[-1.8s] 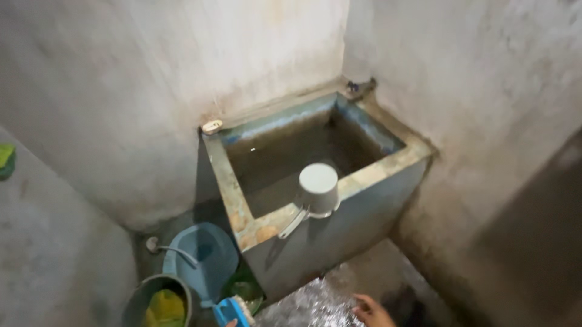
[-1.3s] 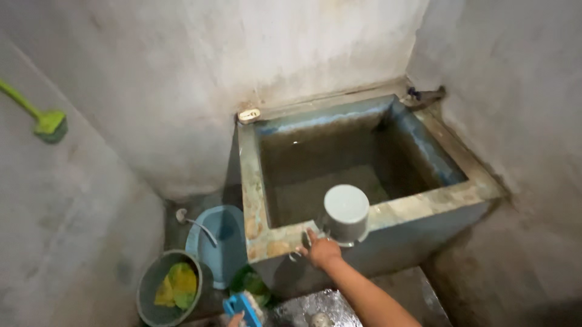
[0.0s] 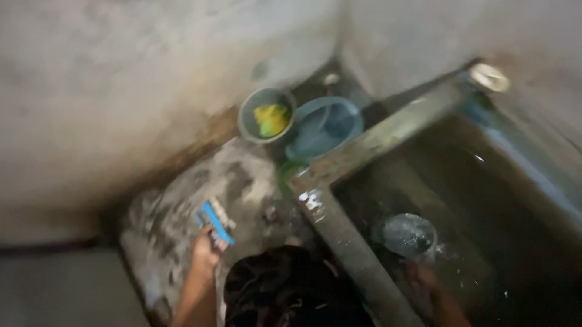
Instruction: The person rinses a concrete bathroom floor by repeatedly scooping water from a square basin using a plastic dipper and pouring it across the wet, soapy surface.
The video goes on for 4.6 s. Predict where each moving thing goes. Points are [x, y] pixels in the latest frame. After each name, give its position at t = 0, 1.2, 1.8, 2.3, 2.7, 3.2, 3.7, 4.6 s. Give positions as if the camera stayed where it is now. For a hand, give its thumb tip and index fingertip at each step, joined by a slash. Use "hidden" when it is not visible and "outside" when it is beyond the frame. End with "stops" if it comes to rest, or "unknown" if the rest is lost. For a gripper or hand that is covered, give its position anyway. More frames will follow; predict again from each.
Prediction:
pale gray plastic water dipper: [407, 236] [19, 295] outside outside outside [27, 209] [348, 143] [343, 187]
blue scrub brush: [216, 223] [118, 291] [86, 307] [103, 258] [121, 238] [144, 233] [180, 229] [203, 249]
left hand: [212, 222]/[215, 223] [64, 320]/[72, 319] outside [51, 283]/[60, 283] [74, 257]/[83, 262] [97, 246]/[109, 257] [110, 254]/[129, 258] [179, 251]/[185, 256]
right hand: [430, 253]/[429, 247] [68, 312]/[63, 311] outside [45, 271]/[46, 266] [56, 253]/[51, 241] [112, 226]/[99, 215] [332, 193]/[341, 185] [346, 231]/[340, 229]

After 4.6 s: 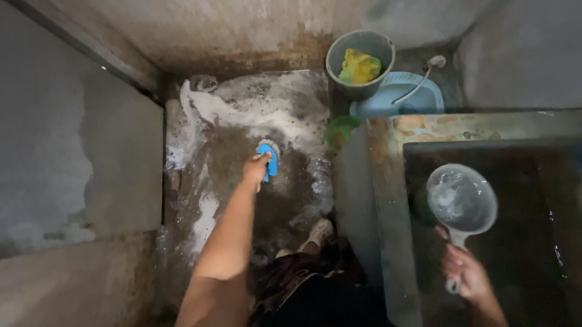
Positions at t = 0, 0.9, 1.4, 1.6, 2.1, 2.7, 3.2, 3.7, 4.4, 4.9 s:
pale gray plastic water dipper: [460, 202] [280, 79] [286, 84] [292, 93] [291, 134] [302, 138] [321, 178] [346, 274] outside [338, 326]
blue scrub brush: [267, 160] [236, 78] [236, 43] [253, 48] [312, 64] [396, 121] stops
left hand: [269, 154]/[270, 161] [249, 112]/[253, 103] [252, 84]/[247, 94] [258, 88]/[254, 94] [298, 100]/[295, 102] [338, 121]/[339, 121] [317, 160]/[310, 163] [342, 250]/[339, 254] [433, 257]/[431, 256] [398, 194]/[396, 197]
right hand: [450, 247]/[439, 240] [276, 123]/[279, 122] [267, 119]/[271, 119] [275, 125]/[279, 118] [273, 155]/[276, 155] [280, 146]/[281, 151] [287, 190]/[292, 187] [301, 266]/[301, 269] [411, 326]/outside [306, 305]/[304, 305]

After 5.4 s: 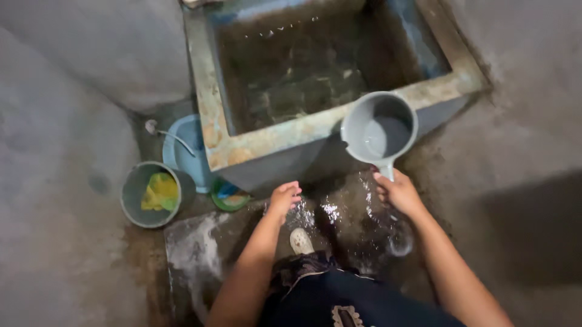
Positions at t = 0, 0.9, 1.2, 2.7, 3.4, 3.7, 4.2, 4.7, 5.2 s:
pale gray plastic water dipper: [379, 130] [375, 82] [396, 99] outside outside outside outside outside outside
left hand: [294, 190]/[297, 185] [279, 175]/[279, 175] [284, 182]/[285, 181] outside outside outside outside outside outside
right hand: [378, 178]/[377, 176] [378, 105]/[380, 110] [390, 116]/[395, 119] outside outside outside outside outside outside

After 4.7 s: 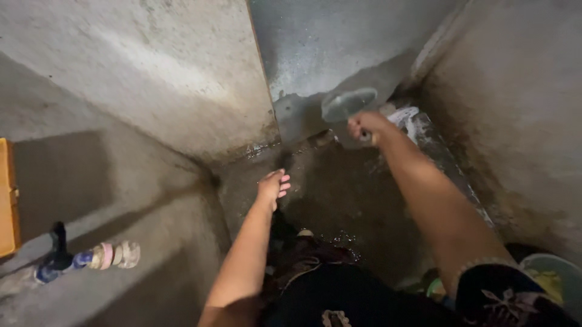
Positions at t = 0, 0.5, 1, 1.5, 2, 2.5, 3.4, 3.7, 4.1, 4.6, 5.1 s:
pale gray plastic water dipper: [350, 111] [370, 120] [401, 192] [386, 110] [416, 179] [410, 186] [421, 193] [422, 194] [430, 110] [448, 177] [563, 235]
left hand: [282, 172]/[284, 171] [287, 164]/[289, 164] [305, 174]/[307, 173] [309, 170]/[311, 170] [313, 171]/[315, 171] [321, 173]/[322, 172] [327, 173]/[329, 172] [329, 173]/[331, 172] [318, 180]/[320, 176] [346, 181]/[347, 180] [391, 203]/[392, 202]
right hand: [349, 120]/[356, 123] [377, 136]/[369, 138] [405, 201]/[403, 204] [386, 127]/[391, 128] [422, 186]/[414, 189] [403, 188]/[406, 191] [424, 204]/[422, 203] [411, 182]/[411, 183] [418, 108]/[420, 108] [457, 181]/[450, 183] [534, 266]/[527, 253]

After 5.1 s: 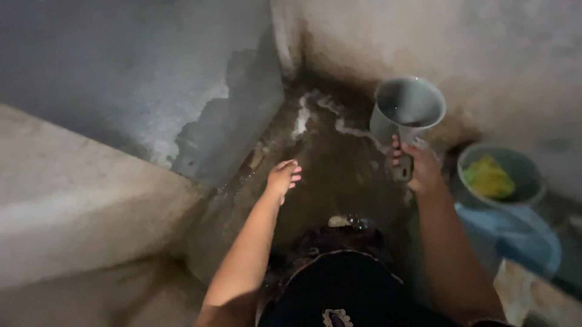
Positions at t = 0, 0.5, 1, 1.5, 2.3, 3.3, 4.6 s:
pale gray plastic water dipper: [407, 112] [577, 267] outside outside outside [385, 166] [316, 87]
left hand: [294, 164]/[296, 162] [410, 213]/[411, 214] outside outside outside [287, 171]/[289, 170] [259, 182]/[259, 179]
right hand: [405, 145]/[397, 139] [522, 297]/[520, 289] outside outside outside [387, 215]/[388, 214] [333, 99]/[341, 99]

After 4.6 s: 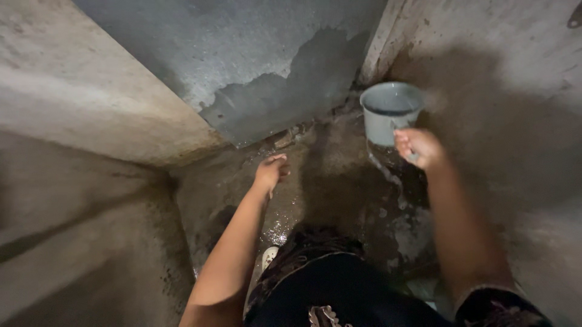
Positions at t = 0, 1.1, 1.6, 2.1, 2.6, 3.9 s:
pale gray plastic water dipper: [391, 113] [317, 127] [300, 183] [147, 149] [215, 203] [230, 163]
left hand: [284, 159]/[286, 157] [226, 213]/[230, 207] [200, 226]/[205, 221] [125, 268]/[134, 261] [108, 279]/[118, 272] [138, 227]/[147, 221]
right hand: [399, 133]/[406, 137] [331, 145]/[339, 150] [313, 192]/[319, 195] [168, 169]/[169, 170] [238, 224]/[232, 218] [237, 190]/[245, 199]

